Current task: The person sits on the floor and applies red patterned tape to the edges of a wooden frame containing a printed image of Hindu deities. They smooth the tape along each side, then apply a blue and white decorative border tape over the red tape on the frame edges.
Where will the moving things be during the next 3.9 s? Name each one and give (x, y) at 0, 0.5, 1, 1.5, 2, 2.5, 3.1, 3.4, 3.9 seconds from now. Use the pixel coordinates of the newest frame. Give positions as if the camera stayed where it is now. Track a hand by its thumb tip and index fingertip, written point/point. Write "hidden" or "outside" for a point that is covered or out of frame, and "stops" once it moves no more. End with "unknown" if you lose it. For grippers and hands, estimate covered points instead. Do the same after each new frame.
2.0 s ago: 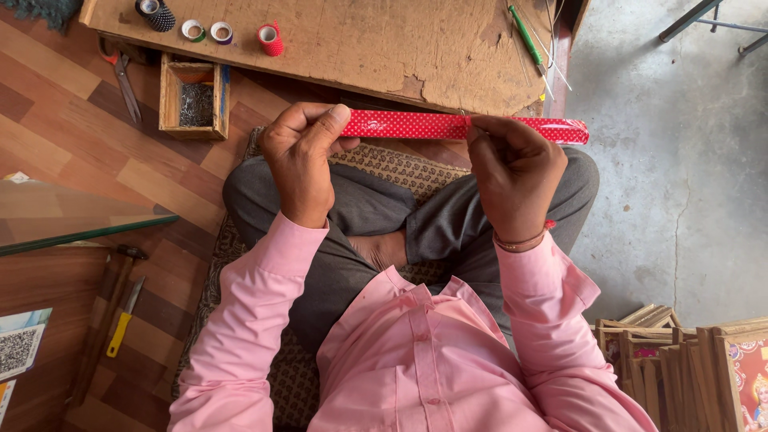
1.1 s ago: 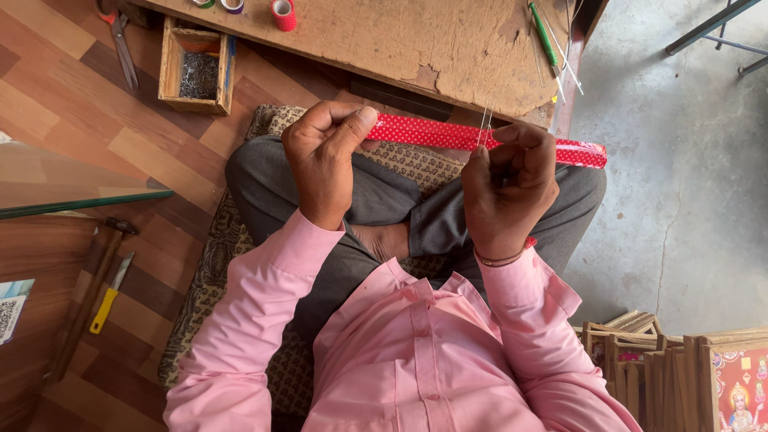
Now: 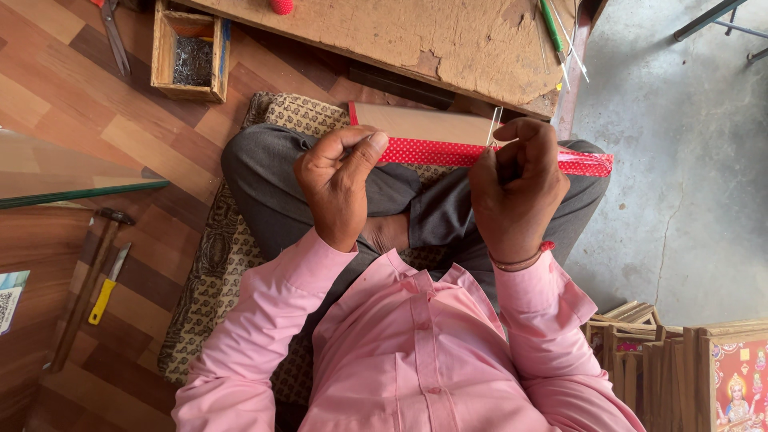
red-edged framed deity picture: (462, 138) (455, 138) (452, 128) (471, 122) (474, 83) (500, 50) (492, 55) stops
left hand: (378, 136)/(380, 137) (375, 144)/(377, 143) (377, 137)/(376, 134) (377, 108)/(378, 116) (395, 47)/(394, 60) (495, 10)/(482, 2) outside (497, 0)/outside outside
right hand: (491, 151)/(505, 139) (486, 162)/(501, 157) (542, 136)/(565, 109) (551, 151)/(554, 148) (546, 81)/(553, 74) outside outside outside outside

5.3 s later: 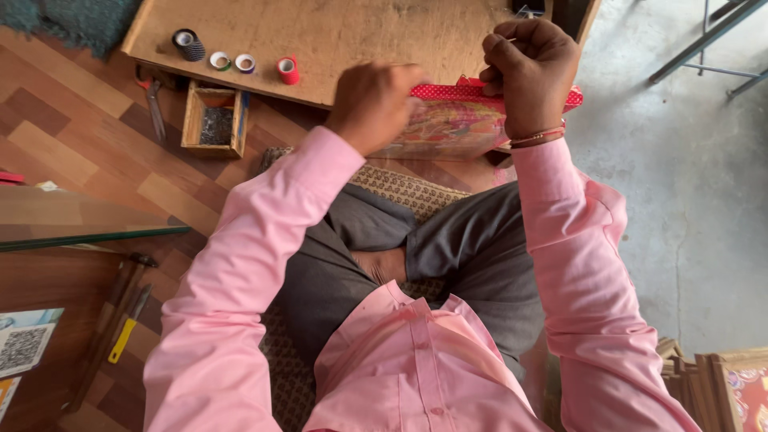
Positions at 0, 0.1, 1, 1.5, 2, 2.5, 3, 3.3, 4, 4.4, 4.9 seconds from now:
red-edged framed deity picture: (454, 120) (438, 110) (453, 102) (452, 97) (449, 87) (462, 92) (453, 95) (449, 93) (454, 95) (456, 90) (448, 102)
left hand: (424, 88)/(427, 73) (396, 87)/(396, 69) (455, 77)/(484, 59) (446, 50)/(455, 41) (438, 44)/(429, 13) (455, 55)/(456, 38) (391, 54)/(373, 8) (472, 68)/(472, 37) (457, 64)/(479, 38) (467, 52)/(489, 43) (486, 29)/(482, 24)
right hand: (493, 24)/(497, 26) (497, 20)/(500, 24) (537, 85)/(534, 84) (500, 66)/(510, 36) (526, 63)/(554, 34) (495, 73)/(505, 50) (562, 71)/(582, 50) (434, 130)/(451, 128) (421, 144)/(439, 119) (417, 154)/(437, 121) (480, 84)/(503, 52)

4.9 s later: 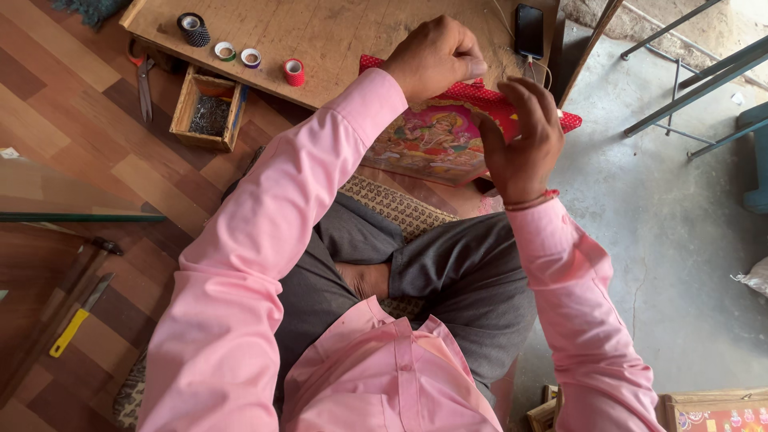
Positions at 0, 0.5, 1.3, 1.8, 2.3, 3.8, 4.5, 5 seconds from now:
red-edged framed deity picture: (442, 130) (444, 126) (451, 129) (409, 114) (356, 110) (362, 95) (371, 88) (371, 88)
blue and white striped tape roll: (251, 58) (251, 58) (251, 58) hidden hidden hidden (293, 103) (403, 135)
left hand: (480, 70)/(476, 65) (474, 80)/(466, 75) (456, 83)/(461, 78) (417, 85)/(422, 78) unknown
right hand: (474, 116)/(498, 89) (474, 102)/(485, 87) (490, 109)/(500, 96) (571, 102)/(573, 93) (469, 127)/(461, 133) (448, 111)/(456, 93) (404, 148)/(402, 131) (397, 158)/(394, 137)

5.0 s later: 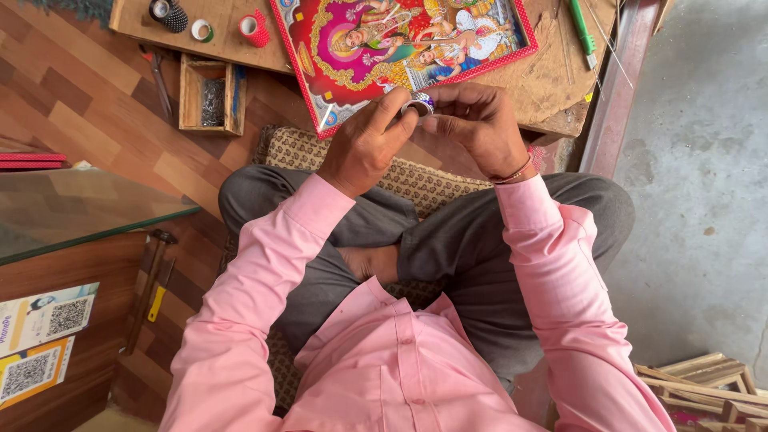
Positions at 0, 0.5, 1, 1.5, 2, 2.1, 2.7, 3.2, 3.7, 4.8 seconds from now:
blue and white striped tape roll: (419, 107) (406, 118) (397, 129) (353, 144) (322, 153) (318, 151) (316, 151) (316, 148) (317, 138) (329, 144)
left hand: (400, 127)/(410, 112) (382, 131)/(405, 116) (410, 146)/(400, 136) (372, 145)/(366, 143) (343, 152)/(325, 168) (340, 150)/(326, 166) (335, 149)/(324, 165) (336, 147)/(318, 150) (342, 135)/(326, 134) (350, 146)/(337, 136)
right hand: (428, 121)/(424, 95) (430, 116)/(426, 103) (419, 118)/(418, 118) (477, 90)/(476, 92) (541, 69)/(544, 72) (541, 65)/(549, 68) (544, 69)/(552, 73) (537, 66)/(547, 67) (585, 49)/(589, 44) unknown

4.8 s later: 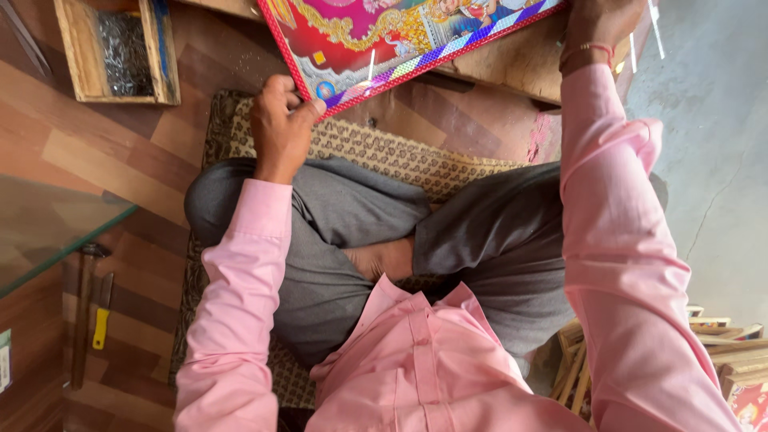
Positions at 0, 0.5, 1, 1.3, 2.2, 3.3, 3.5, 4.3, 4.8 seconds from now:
red-edged framed deity picture: (390, 18) (390, 18) (390, 18) (390, 18) (390, 18) (390, 18) (388, 50) outside outside
blue and white striped tape roll: (295, 106) (337, 126) (343, 123) (346, 121) (360, 108) (340, 119) (351, 124) (309, 116) (365, 106)
left hand: (319, 102)/(303, 88) (357, 119)/(335, 112) (367, 119)/(346, 112) (369, 111)/(349, 106) (378, 104)/(356, 90) (332, 79)/(343, 89) (351, 83)/(358, 95) (303, 75)/(307, 90) (365, 108)/(338, 53)

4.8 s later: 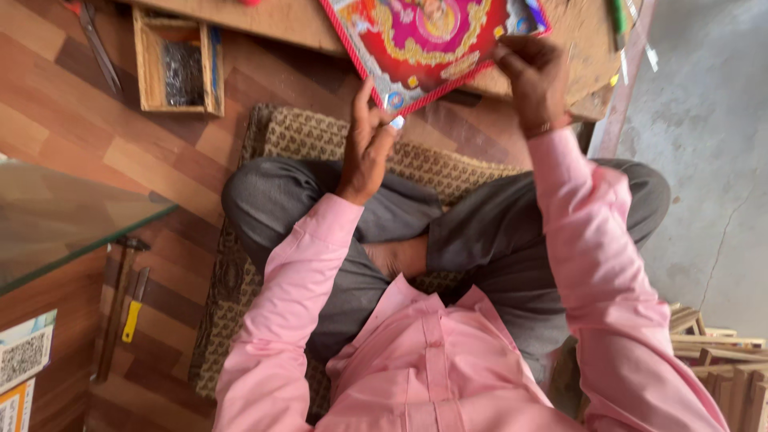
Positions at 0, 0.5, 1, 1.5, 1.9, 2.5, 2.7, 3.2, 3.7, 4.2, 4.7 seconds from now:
red-edged framed deity picture: (432, 24) (438, 46) stops
blue and white striped tape roll: (391, 124) (413, 136) (386, 132) (374, 131) (373, 133) (373, 131) (371, 116) (369, 113) (371, 120) stops
left hand: (392, 125)/(370, 78) (436, 148)/(399, 79) (410, 126)/(397, 136) (397, 122)/(380, 139) (396, 122)/(379, 143) (395, 122)/(381, 138) (394, 109)/(377, 106) (389, 107)/(379, 111) (394, 115)/(368, 99) (394, 119)/(367, 106) (399, 114)/(374, 102)
right hand: (498, 54)/(501, 43) (433, 126)/(430, 122) (503, 66)/(502, 66) (545, 41)/(546, 44) (544, 40)/(547, 48) (550, 46)/(560, 48) (566, 49)/(582, 50) (566, 48)/(605, 48) (487, 60)/(558, 45) (542, 68)/(552, 71) (554, 75)/(553, 73)

